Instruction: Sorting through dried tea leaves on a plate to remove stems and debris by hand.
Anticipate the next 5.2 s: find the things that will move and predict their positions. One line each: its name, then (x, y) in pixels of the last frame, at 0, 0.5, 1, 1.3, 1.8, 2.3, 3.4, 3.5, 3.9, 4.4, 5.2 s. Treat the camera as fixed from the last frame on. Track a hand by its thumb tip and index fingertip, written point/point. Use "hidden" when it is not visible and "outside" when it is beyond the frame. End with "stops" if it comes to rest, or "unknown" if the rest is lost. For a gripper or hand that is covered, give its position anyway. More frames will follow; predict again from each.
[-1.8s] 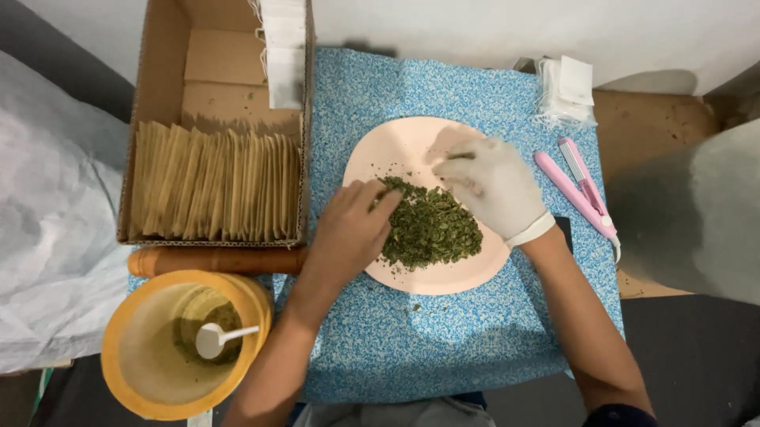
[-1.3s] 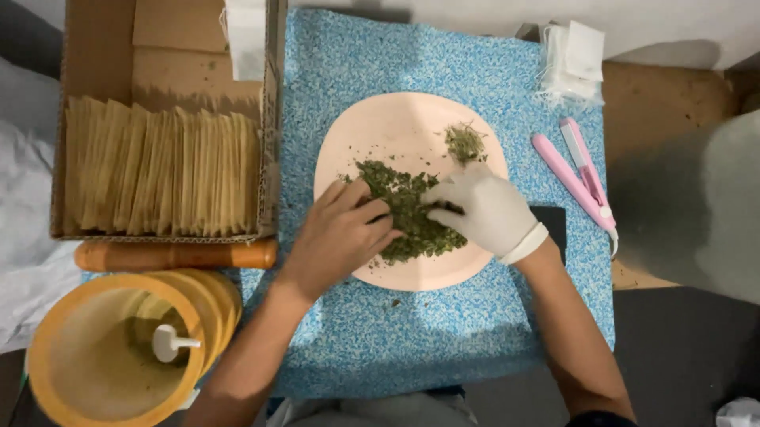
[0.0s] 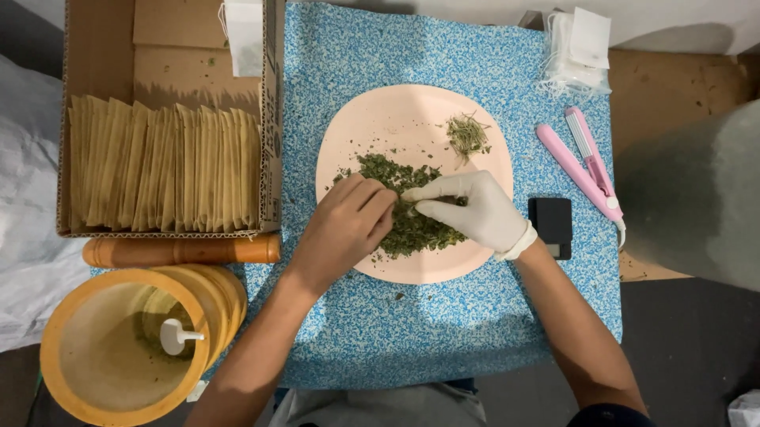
left hand: (395, 205)/(396, 206) (403, 219)/(404, 213) (405, 213)/(408, 213) (403, 212)/(408, 211) (396, 204)/(402, 204) (401, 206)/(406, 211) (393, 208)/(391, 222) (390, 205)/(385, 223) (376, 203)/(384, 196) (393, 212)/(402, 207) (394, 214)/(400, 203)
right hand: (417, 206)/(407, 194) (409, 208)/(405, 194) (412, 207)/(408, 200) (414, 210)/(406, 205) (410, 209)/(405, 200) (398, 206)/(395, 197) (491, 130)/(487, 128) (494, 128)/(490, 125) (442, 195)/(442, 190) (444, 215)/(440, 200) (409, 222)/(400, 193)

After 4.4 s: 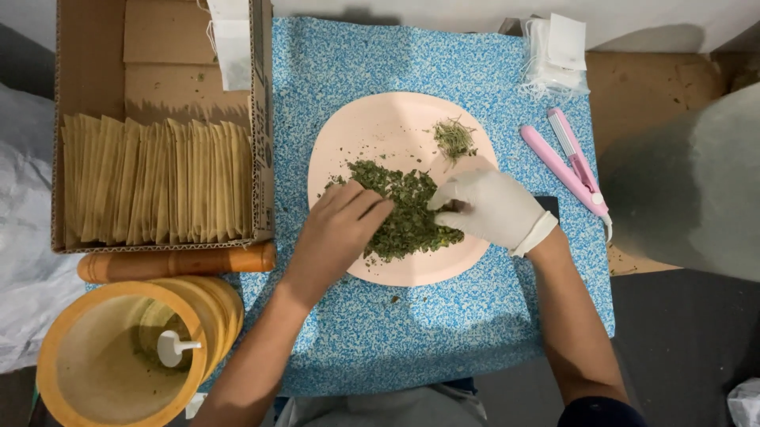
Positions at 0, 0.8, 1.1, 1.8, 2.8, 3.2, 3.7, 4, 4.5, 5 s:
left hand: (383, 217)/(392, 211) (384, 218)/(389, 207) (393, 223)/(404, 210) (398, 226)/(402, 212) (403, 226)/(399, 226) (402, 220)/(399, 217) (388, 206)/(387, 196) (394, 223)/(402, 206) (377, 208)/(386, 199) (384, 216)/(387, 210)
right hand: (433, 217)/(429, 203) (399, 226)/(390, 198) (428, 208)/(418, 197) (432, 216)/(433, 204) (416, 223)/(411, 216) (406, 211)/(406, 206) (465, 135)/(469, 130) (418, 198)/(421, 195) (423, 204)/(420, 197) (407, 219)/(407, 192)

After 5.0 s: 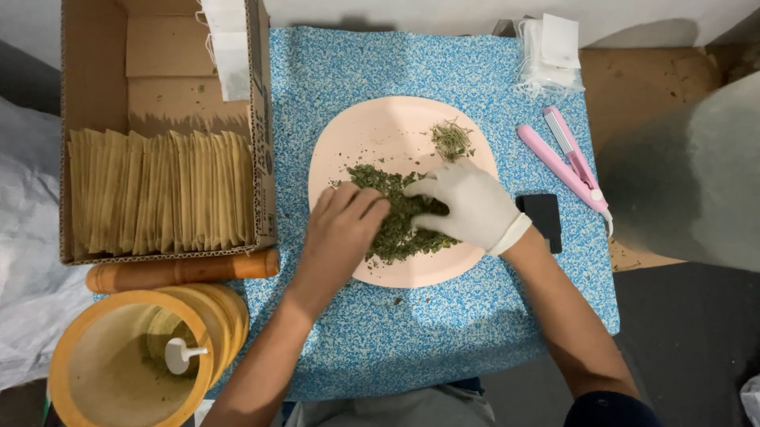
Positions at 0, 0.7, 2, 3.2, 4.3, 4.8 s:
left hand: (385, 218)/(388, 212) (385, 209)/(387, 203) (355, 209)/(376, 205) (363, 203)/(377, 190) (384, 211)/(386, 209) (384, 212)/(387, 210)
right hand: (408, 221)/(407, 194) (400, 205)/(398, 192) (413, 198)/(390, 191) (386, 195)/(386, 187) (394, 204)/(388, 192) (392, 204)/(386, 194)

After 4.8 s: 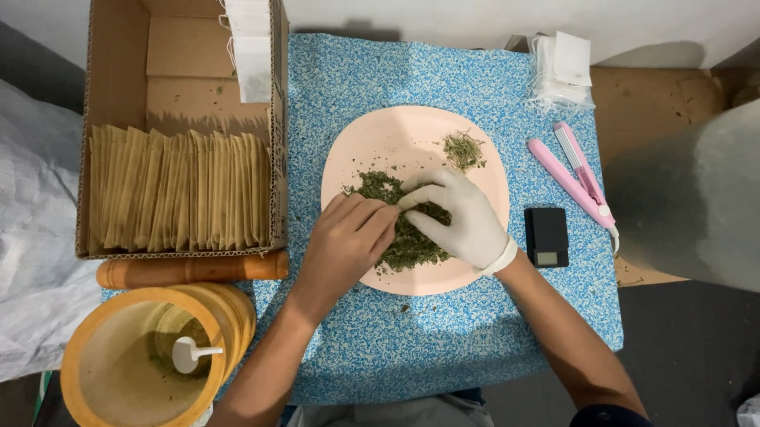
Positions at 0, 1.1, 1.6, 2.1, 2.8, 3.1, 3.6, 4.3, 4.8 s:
pile of dried green tea leaves: (404, 224) (415, 221) (415, 221) (419, 224) (417, 225) stops
left hand: (399, 220)/(402, 218) (400, 215)/(398, 215) (403, 223)/(400, 219) (411, 223)/(406, 201) (414, 234)/(411, 207) (416, 234)/(411, 209) (412, 234)/(421, 214) (415, 242)/(409, 235) (420, 242)/(409, 230)
right hand: (406, 213)/(400, 202) (477, 145)/(483, 146) (475, 152)/(472, 142) (483, 250)/(470, 232) (443, 227)/(440, 216) (431, 235)/(441, 213) (427, 230)/(423, 216) (431, 205)/(429, 195) (431, 214)/(422, 211)

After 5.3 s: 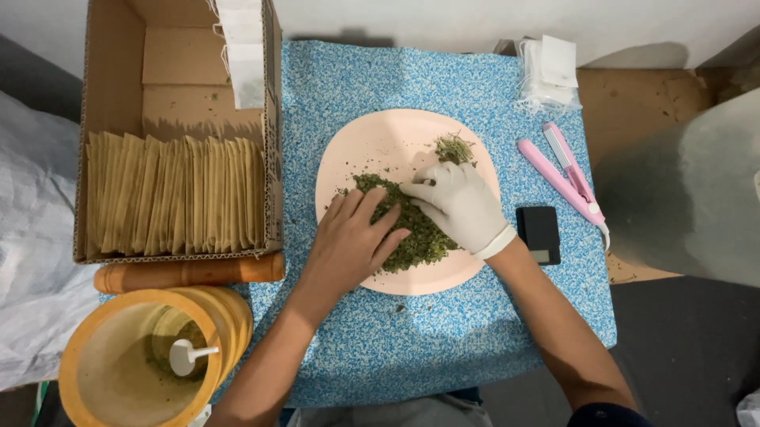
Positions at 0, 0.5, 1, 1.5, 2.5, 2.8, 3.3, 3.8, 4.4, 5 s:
left hand: (408, 232)/(396, 211) (388, 214)/(389, 201) stops
right hand: (412, 197)/(407, 190) (410, 195)/(406, 193) (402, 208)/(399, 201) (401, 210)/(397, 202) (397, 212)/(391, 209) (430, 168)/(429, 170) (474, 142)/(475, 141) (418, 191)/(412, 190) (409, 193)/(405, 189) (395, 205)/(392, 205)

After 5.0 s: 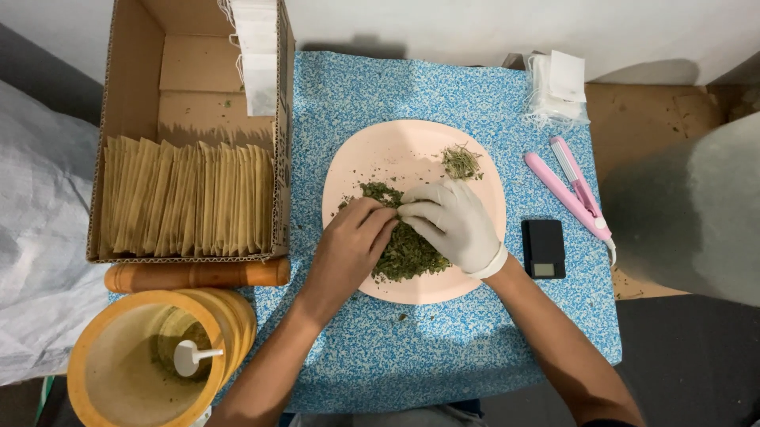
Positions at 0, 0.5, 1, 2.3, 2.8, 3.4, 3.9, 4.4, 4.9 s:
left hand: (395, 221)/(398, 217) (395, 223)/(398, 222) (394, 223)/(397, 221) (378, 217)/(390, 206) (375, 214)/(383, 209) (395, 220)/(397, 220) (397, 223)/(398, 224) (398, 225)/(396, 228) (344, 203)/(353, 191)
right hand: (400, 214)/(397, 214) (396, 218)/(392, 214) (398, 218)/(396, 215) (415, 205)/(407, 201) (413, 205)/(408, 204) (403, 216)/(397, 215) (406, 218)/(399, 217) (451, 167)/(450, 169) (483, 156)/(481, 153)

